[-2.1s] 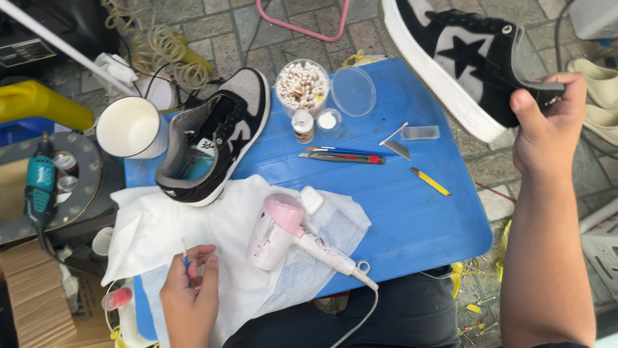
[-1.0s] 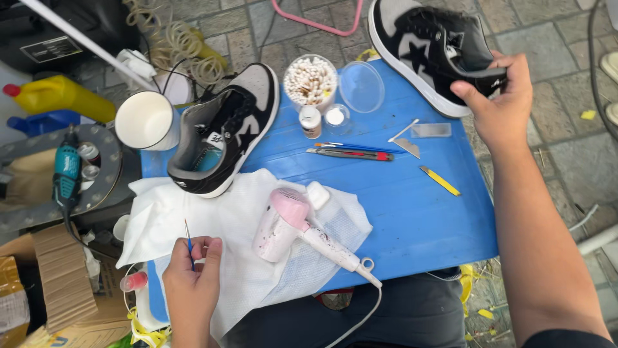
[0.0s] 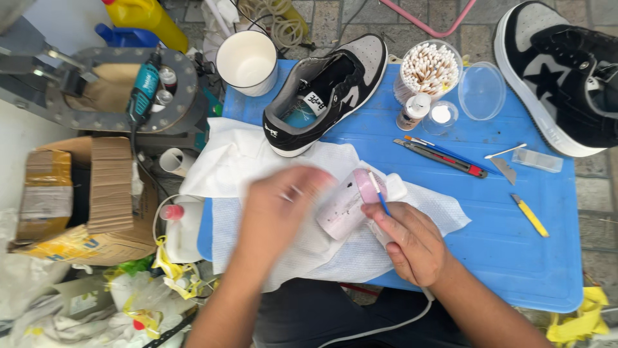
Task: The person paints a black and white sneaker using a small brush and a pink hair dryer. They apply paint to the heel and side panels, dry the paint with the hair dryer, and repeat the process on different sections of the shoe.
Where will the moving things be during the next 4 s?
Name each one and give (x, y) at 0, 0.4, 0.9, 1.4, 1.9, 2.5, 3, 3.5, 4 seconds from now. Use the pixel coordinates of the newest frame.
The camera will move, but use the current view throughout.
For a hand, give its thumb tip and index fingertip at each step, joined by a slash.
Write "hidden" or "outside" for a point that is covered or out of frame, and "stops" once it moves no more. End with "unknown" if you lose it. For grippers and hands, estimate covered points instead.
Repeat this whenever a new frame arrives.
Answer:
black and grey star sneaker: (324, 95) (337, 82) (265, 139) (222, 167) (221, 181) (236, 177) (260, 188) (246, 192) (246, 192)
thin blue paintbrush: (384, 205) (389, 209) (387, 205) (366, 173) (307, 174) (339, 114) (276, 44) (282, 25) (290, 49)
white cloth: (314, 213) (314, 213) (314, 213) (314, 213) (315, 240) (304, 195) (300, 205) (300, 205) (306, 196)
white enamel cup with dark rim: (247, 62) (247, 62) (247, 62) (247, 62) (247, 62) (247, 62) (257, 55) (257, 50) (266, 60)
left hand: (326, 181)/(323, 178) (341, 125)/(325, 115) (259, 200)/(219, 210) (214, 233)/(193, 241) (216, 279)/(190, 275) (249, 225)/(230, 222) (270, 240)/(256, 222) (238, 133)/(245, 121) (246, 111)/(243, 109)
right hand: (379, 239)/(372, 211) (370, 219)/(375, 213) (373, 215)/(375, 209) (347, 185)/(350, 172) (279, 185)/(270, 142) (320, 121)/(334, 107) (253, 96)/(270, 31) (253, 90)/(272, 28) (262, 100)/(276, 34)

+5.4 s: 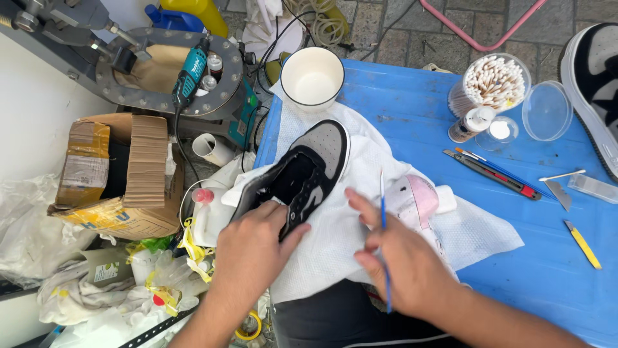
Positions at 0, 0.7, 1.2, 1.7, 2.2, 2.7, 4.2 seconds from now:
black and grey star sneaker: (295, 182) (322, 153) (335, 167) (325, 172) (325, 172) (325, 172) (367, 169)
thin blue paintbrush: (384, 240) (327, 292) (472, 252) (506, 259) (579, 283) (601, 292) (438, 201)
pink and white hair dryer: (413, 205) (413, 205) (418, 213) (453, 211) (533, 217) (566, 224) (564, 228)
white cloth: (348, 213) (352, 223) (365, 230) (372, 209) (373, 211) (377, 208) (379, 239)
left hand: (307, 224)/(284, 216) (318, 199)/(299, 197) (356, 200)/(341, 193) (383, 228)/(401, 195) (425, 224)/(424, 177) (446, 201)/(454, 160) (367, 219)/(348, 212)
right hand: (356, 248)/(373, 242) (313, 314)/(322, 293) (420, 263)/(455, 259) (455, 258)/(489, 271) (511, 264)/(556, 284) (535, 268)/(582, 289) (417, 189)/(429, 185)

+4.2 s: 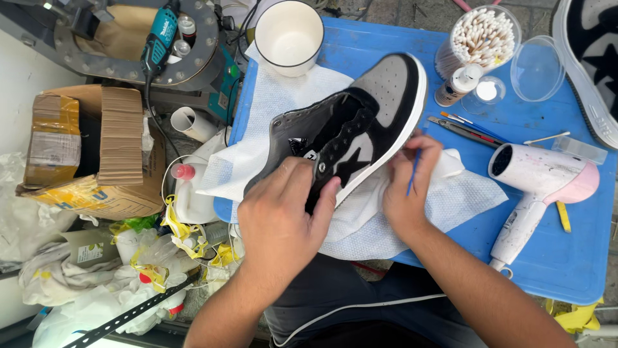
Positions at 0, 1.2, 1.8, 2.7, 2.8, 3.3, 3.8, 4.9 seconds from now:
black and grey star sneaker: (343, 135) (340, 160) (340, 162) (340, 160) (340, 159) (338, 157) (339, 157) (348, 160)
thin blue paintbrush: (416, 164) outside (588, 93) (582, 96) (590, 95) outside (586, 96) (467, 211)
white cloth: (357, 208) (388, 187) stops
left hand: (335, 183)/(315, 177) (387, 185)/(395, 144) (398, 170)/(392, 140) (404, 173)/(394, 136) (403, 171)/(393, 130) (392, 156)/(351, 102) (391, 155)/(351, 105) (383, 165)/(344, 106)
right hand: (395, 154)/(407, 148) (588, 85)/(576, 83) (559, 89)/(542, 94) (555, 91)/(540, 96) (562, 92)/(546, 93) (591, 87)/(577, 84) (556, 92)/(544, 92) (460, 206)/(443, 200)

